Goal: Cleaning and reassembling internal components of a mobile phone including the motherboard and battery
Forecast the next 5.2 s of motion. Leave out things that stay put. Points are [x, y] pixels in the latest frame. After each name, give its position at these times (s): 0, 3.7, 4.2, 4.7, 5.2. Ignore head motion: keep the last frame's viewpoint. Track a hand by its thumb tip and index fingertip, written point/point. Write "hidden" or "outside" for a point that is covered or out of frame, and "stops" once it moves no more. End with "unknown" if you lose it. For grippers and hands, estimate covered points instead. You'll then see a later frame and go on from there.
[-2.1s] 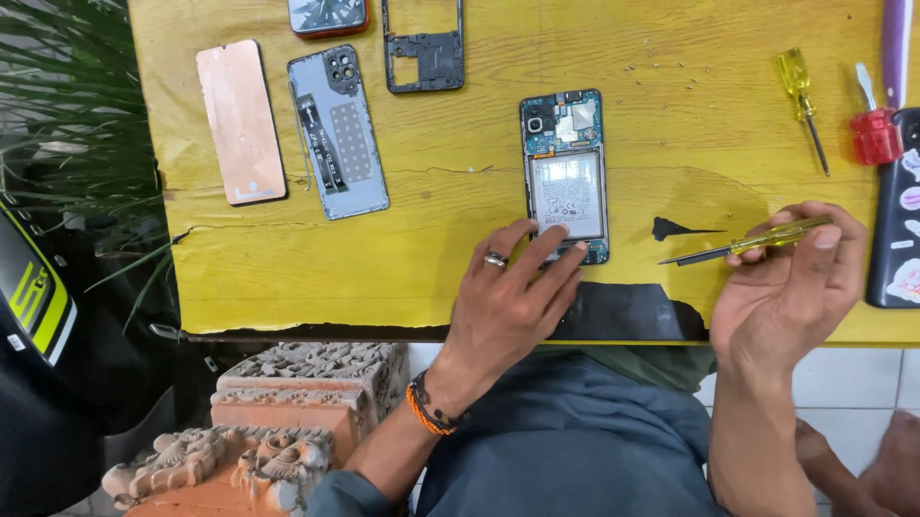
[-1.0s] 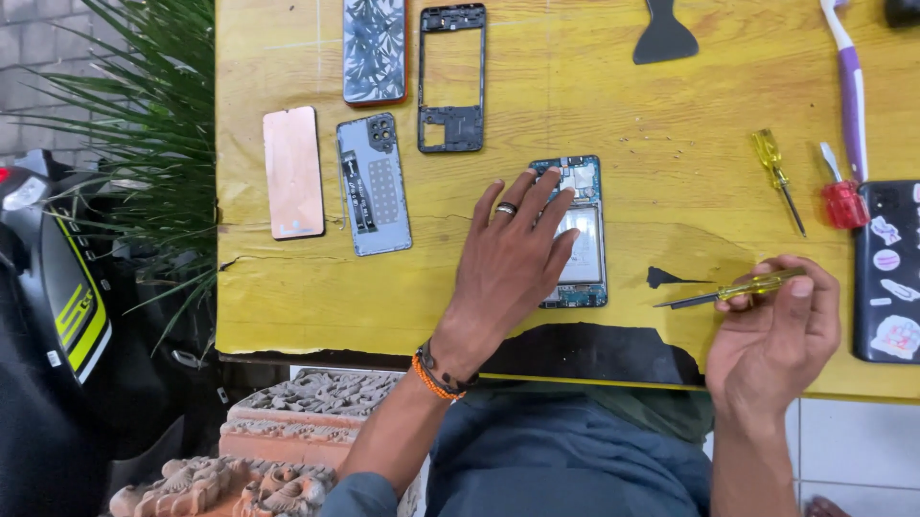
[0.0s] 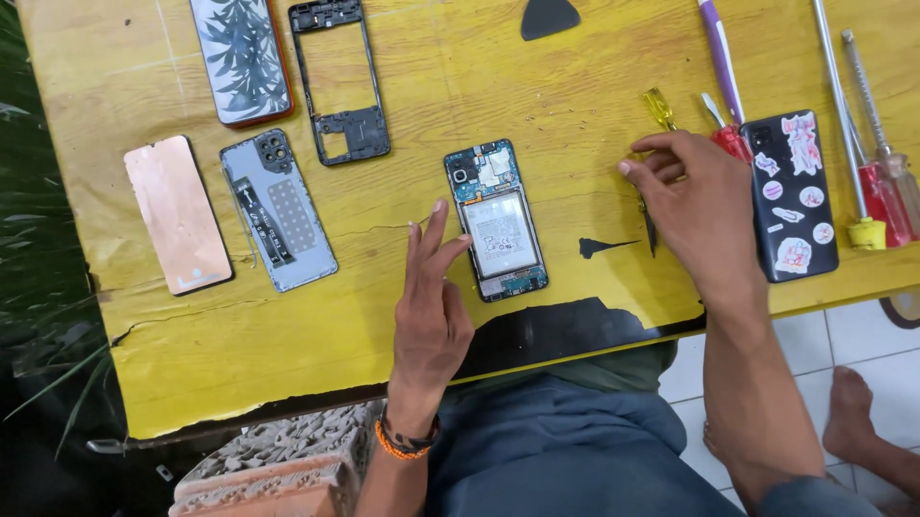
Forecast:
yellow screwdriver with black piece on its shaft: [645, 210] [618, 220] stops
black plastic phone midframe: [339, 82] [339, 82] [338, 96] [487, 182] [523, 230]
left hand: [440, 280]/[467, 239] [389, 208]/[345, 185] [376, 142]/[288, 124] [420, 303]/[473, 249] [459, 339]/[505, 288]
right hand: [622, 167]/[634, 152] [848, 375]/[811, 420] [784, 356]/[783, 347] [594, 266]/[588, 253] [559, 287]/[550, 256]

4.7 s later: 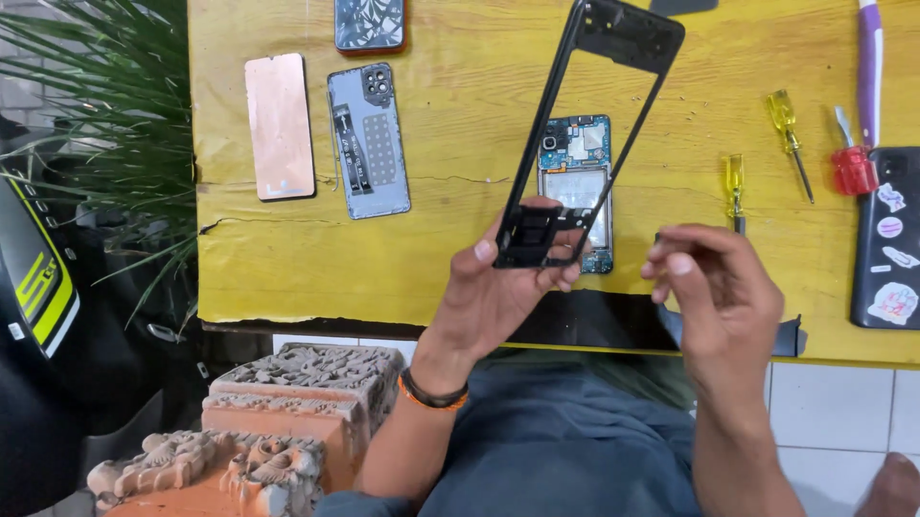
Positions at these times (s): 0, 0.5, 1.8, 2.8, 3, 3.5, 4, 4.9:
black plastic phone midframe: [586, 141] [604, 202] [590, 196] [569, 191] [568, 190] [568, 193] [566, 187] [564, 172]
left hand: [492, 245]/[552, 209] [517, 292]/[571, 258] [545, 147]/[554, 99] [552, 276]/[540, 159] [553, 276]/[535, 152] [549, 285]/[558, 128] [544, 282]/[562, 129] [560, 275]/[546, 202]
right hand: [674, 252]/[669, 239] [627, 269]/[625, 237] [622, 228]/[624, 226] [596, 222]/[611, 194] [599, 225]/[615, 188] [605, 285]/[577, 138] [598, 281]/[573, 134] [587, 268]/[598, 196]

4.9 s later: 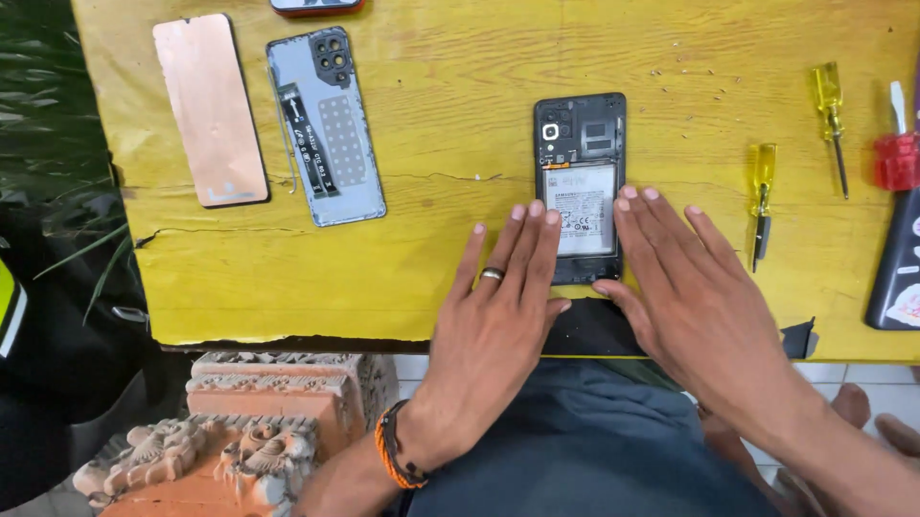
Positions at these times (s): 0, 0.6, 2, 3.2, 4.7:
black plastic phone midframe: [579, 190] [581, 202] [585, 208] [601, 219] [598, 255]
opened phone body with battery and motherboard: [579, 190] [579, 190] [579, 190] [600, 214] [596, 252]
left hand: [568, 295]/[554, 218] [561, 323]/[553, 258] [572, 208]/[578, 113] [561, 262]/[531, 186] [555, 215]/[558, 188]
right hand: [598, 287]/[614, 207] [630, 311]/[617, 250] [607, 192]/[600, 113] [632, 224]/[637, 179] [647, 217]/[644, 226]

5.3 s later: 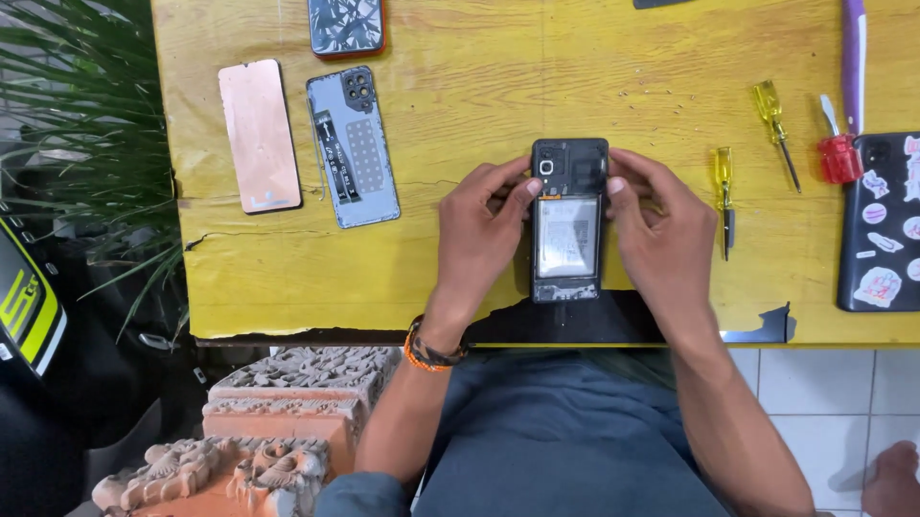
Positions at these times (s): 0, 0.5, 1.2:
black plastic phone midframe: [568, 220] [567, 193] [568, 193]
opened phone body with battery and motherboard: [568, 220] [567, 193] [568, 193]
left hand: [533, 181]/[530, 153] [532, 162]/[523, 128] [534, 235]/[529, 187]
right hand: [616, 183]/[611, 152] [619, 173]/[610, 133] [708, 176]/[740, 149]

